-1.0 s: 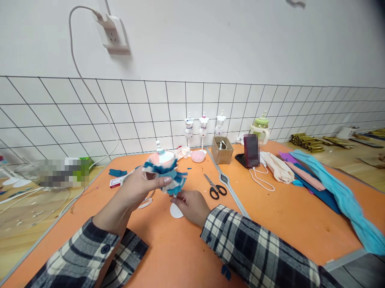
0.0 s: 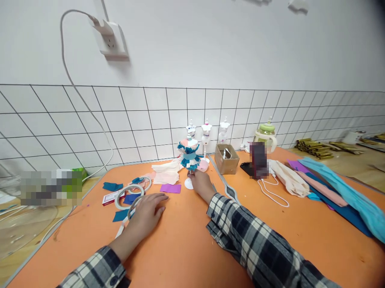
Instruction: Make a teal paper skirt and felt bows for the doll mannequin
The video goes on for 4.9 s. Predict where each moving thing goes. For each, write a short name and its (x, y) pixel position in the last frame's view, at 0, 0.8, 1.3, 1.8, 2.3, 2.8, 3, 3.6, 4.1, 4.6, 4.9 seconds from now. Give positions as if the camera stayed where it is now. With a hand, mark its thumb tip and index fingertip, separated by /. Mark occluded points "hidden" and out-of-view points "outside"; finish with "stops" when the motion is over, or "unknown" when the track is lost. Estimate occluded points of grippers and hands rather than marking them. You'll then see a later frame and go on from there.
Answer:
doll mannequin in teal dress: (190, 158) (190, 154) (190, 154) (190, 154) (190, 153) (190, 162) (177, 178) (163, 209) (163, 210) (170, 210) (172, 222)
long purple paper strip: (171, 189) (171, 189) (171, 189) (171, 189) (174, 201) (161, 212) stops
left hand: (163, 205)/(167, 197) (165, 194)/(168, 189) (164, 201)/(168, 201) (163, 211)/(173, 211) (172, 206)/(173, 206) (151, 192)/(153, 181) (151, 189)/(151, 176) (144, 200)/(147, 198) (146, 203)/(155, 200) (156, 204)/(158, 195) (155, 208)/(160, 204)
right hand: (190, 175)/(190, 175) (190, 176)/(193, 169) (203, 192)/(200, 189) (202, 202)/(200, 200) (187, 174)/(197, 165) (182, 185)/(179, 192) (168, 211)/(166, 217) (166, 255)/(153, 261) (166, 256)/(153, 263) (169, 257)/(157, 272) (167, 266)/(150, 285)

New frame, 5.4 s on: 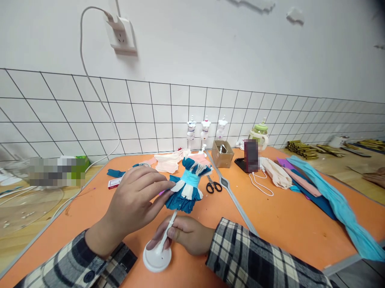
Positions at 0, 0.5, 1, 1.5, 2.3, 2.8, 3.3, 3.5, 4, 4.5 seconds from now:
doll mannequin in teal dress: (185, 192) (180, 187) (180, 187) (180, 180) (187, 189) (200, 161) (194, 151) stops
long purple paper strip: (163, 193) (163, 193) (163, 193) (163, 193) (170, 188) (174, 186) (174, 186) (173, 186) (173, 193) (179, 203)
left hand: (168, 189)/(174, 186) (164, 184)/(166, 184) (164, 189)/(174, 189) (153, 177)/(157, 167) (165, 193)/(180, 186) (170, 199)/(174, 193) (170, 193)/(173, 190) (169, 190)/(170, 191) (171, 192)/(169, 194) (176, 199)/(179, 197)
right hand: (169, 230)/(152, 245) (172, 231)/(157, 245) (175, 233)/(160, 247) (180, 214)/(179, 229) (174, 220)/(162, 237) (195, 175)/(192, 181) (192, 167)/(191, 169) (191, 172)/(196, 164) (181, 201)/(181, 188) (184, 206)/(184, 199)

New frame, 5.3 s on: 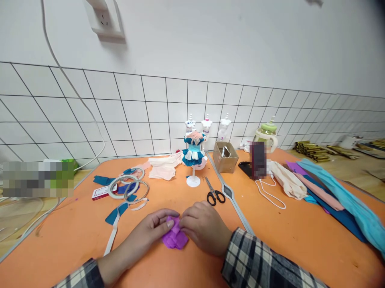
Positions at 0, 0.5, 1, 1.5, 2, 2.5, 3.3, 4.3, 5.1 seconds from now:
black-handled scissors: (214, 193) (214, 193) (214, 193) (214, 193) (216, 203) (203, 218) (192, 246) (202, 216) (208, 205)
long purple paper strip: (174, 234) (173, 222) (181, 232) (180, 227) (164, 227) (159, 212) (169, 220) (173, 246) (173, 220)
left hand: (173, 218)/(178, 214) (167, 222)/(171, 208) (175, 244)/(180, 211) (179, 236)/(176, 245) (169, 216)/(173, 221) (163, 210)/(163, 204) (171, 215)/(166, 190) (183, 243)/(184, 217) (179, 224)/(176, 228)
right hand: (182, 225)/(183, 226) (187, 223)/(186, 191) (182, 229)/(179, 227) (199, 212)/(191, 204) (222, 206)/(220, 199) (203, 235)/(201, 224) (190, 272)/(190, 257) (193, 225)/(193, 218) (200, 211)/(198, 206)

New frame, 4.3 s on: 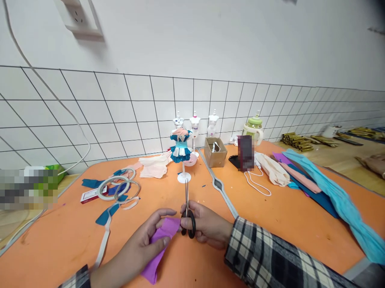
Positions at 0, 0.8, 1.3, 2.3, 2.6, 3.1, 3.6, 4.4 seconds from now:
black-handled scissors: (188, 210) (193, 199) (179, 233) (179, 235) (178, 234) (175, 238) (175, 240) (175, 242)
long purple paper strip: (161, 242) (161, 218) (156, 216) (158, 220) (158, 221) (154, 235) (155, 236) (157, 244)
left hand: (171, 238)/(173, 214) (167, 221)/(165, 226) (159, 214)/(160, 207) (163, 219)/(167, 203) (162, 218)/(165, 198) (160, 226)/(164, 223) (163, 230)/(163, 231) (165, 236)/(164, 240)
right hand: (179, 220)/(182, 214) (186, 207)/(186, 203) (177, 256)/(184, 248) (172, 257)/(181, 251) (171, 257)/(180, 251) (170, 258)/(174, 258) (173, 255)/(176, 257) (173, 250)/(174, 259)

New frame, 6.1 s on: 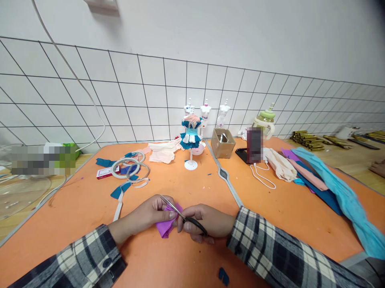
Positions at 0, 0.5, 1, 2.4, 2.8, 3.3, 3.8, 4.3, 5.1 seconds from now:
black-handled scissors: (183, 217) (193, 200) (200, 178) (207, 175) (189, 191) (202, 179) (206, 179) (205, 179) (191, 208)
long purple paper strip: (167, 221) (171, 222) (170, 210) (168, 209) (176, 216) (187, 192) (186, 196) (186, 197) (165, 199)
small purple paper square: hidden (182, 212) (196, 186) (197, 181) stops
left hand: (178, 216)/(177, 220) (175, 215)/(176, 215) (177, 206)/(180, 193) (176, 199)/(177, 184) (184, 208)/(177, 181) (178, 197)/(180, 199) (180, 201)/(173, 212) (181, 209)/(179, 209) (171, 195)/(173, 186)
right hand: (181, 229)/(180, 232) (182, 216)/(187, 202) (206, 189)/(199, 180) (207, 182)/(205, 173) (183, 207)/(186, 191) (193, 192)/(197, 179) (196, 192)/(201, 177) (196, 189)/(200, 177) (190, 226)/(194, 216)

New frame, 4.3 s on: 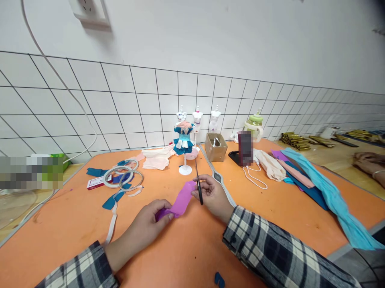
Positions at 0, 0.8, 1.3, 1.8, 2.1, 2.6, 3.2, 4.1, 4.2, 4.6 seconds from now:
black-handled scissors: (199, 184) (186, 213) (184, 214) (184, 215) (183, 215) (183, 214) (185, 217) (186, 217) (186, 216) (185, 219)
long purple paper strip: (180, 202) (159, 206) (162, 206) (163, 203) (164, 204) (165, 203) (163, 210) (164, 218) (164, 217) (164, 221)
left hand: (176, 215)/(174, 216) (165, 201)/(167, 192) (167, 206)/(170, 194) (167, 205)/(169, 192) (167, 206)/(169, 193) (167, 204)/(167, 186) (167, 208)/(167, 202) (170, 213)/(168, 214) (171, 214)/(168, 216) (172, 216)/(165, 219)
right hand: (190, 194)/(194, 182) (185, 232)/(189, 221) (184, 233)/(186, 222) (185, 231)/(186, 224) (183, 233)/(184, 225) (182, 233)/(185, 224) (183, 231)/(184, 227) stops

